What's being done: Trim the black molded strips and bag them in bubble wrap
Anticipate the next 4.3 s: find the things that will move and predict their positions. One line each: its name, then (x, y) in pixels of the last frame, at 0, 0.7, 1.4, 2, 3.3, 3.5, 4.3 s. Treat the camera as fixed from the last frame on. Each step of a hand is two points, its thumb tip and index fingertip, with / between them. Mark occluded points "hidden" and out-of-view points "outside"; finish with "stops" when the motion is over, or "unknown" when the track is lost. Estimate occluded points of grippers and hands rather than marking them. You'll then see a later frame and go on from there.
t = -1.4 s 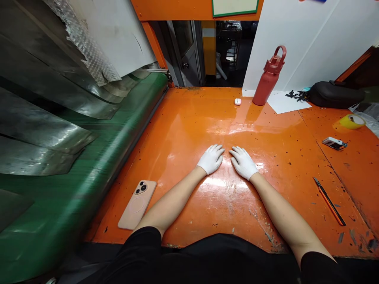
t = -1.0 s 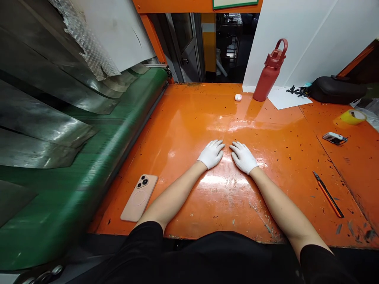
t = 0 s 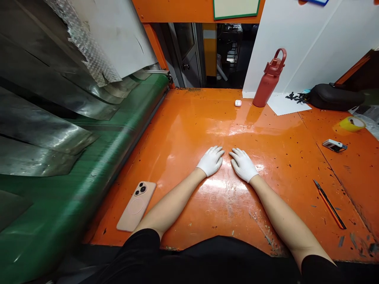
left hand: (221, 157)/(224, 152) (222, 157)/(224, 152) (222, 157)/(224, 152) (221, 157)/(225, 152) (222, 157)/(224, 152) (222, 157)/(224, 151) (152, 121)/(149, 120)

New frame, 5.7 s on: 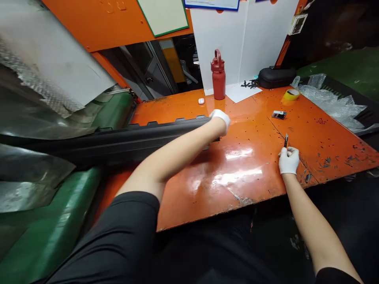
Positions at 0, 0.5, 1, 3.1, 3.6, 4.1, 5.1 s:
black molded strip: (107, 140) (187, 136) (246, 132) (236, 133) stops
black molded strip: (107, 157) (191, 155) (249, 154) (244, 173) (231, 174) (217, 175) (298, 125)
orange and black utility knife: hidden (332, 179) outside (369, 148) (355, 144) (340, 139) outside

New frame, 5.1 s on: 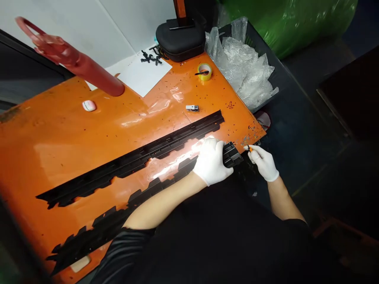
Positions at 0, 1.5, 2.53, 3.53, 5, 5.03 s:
black molded strip: (151, 193) (169, 192) (150, 193) (155, 191) (191, 161) (191, 161)
orange and black utility knife: (252, 151) (249, 145) (235, 122) (236, 122) (221, 165) (220, 165)
left hand: (230, 163)/(225, 149) (230, 176)/(231, 158) (231, 152)/(225, 139) (210, 153)/(202, 138) (168, 174)/(164, 166) (168, 174)/(165, 166)
right hand: (250, 150)/(246, 147) (237, 149)/(233, 152) (234, 120)/(231, 122) (231, 122)/(235, 124) (213, 158)/(215, 162) (212, 159)/(214, 163)

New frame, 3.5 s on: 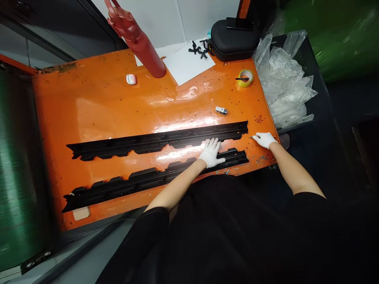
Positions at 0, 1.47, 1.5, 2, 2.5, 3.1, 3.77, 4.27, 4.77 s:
black molded strip: (163, 178) (202, 160) (202, 161) (202, 158) (205, 158) (209, 157) (206, 157) stops
orange and black utility knife: (258, 138) (230, 176) (229, 176) (218, 177) (218, 179) (213, 181) (210, 182) (184, 187) (190, 181)
left hand: (223, 160)/(220, 143) (178, 165)/(176, 157) (178, 166)/(176, 157) (177, 163)/(177, 155) (177, 163)/(177, 154) (177, 163)/(177, 155) (167, 158)/(166, 150) (146, 165)/(144, 158) (147, 164)/(145, 157)
right hand: (253, 136)/(256, 140) (224, 166)/(224, 170) (223, 167)/(224, 171) (210, 169)/(211, 172) (212, 166)/(212, 171) (207, 170)/(209, 175) (195, 177)/(199, 178) (174, 177)/(176, 180) (178, 180)/(180, 180)

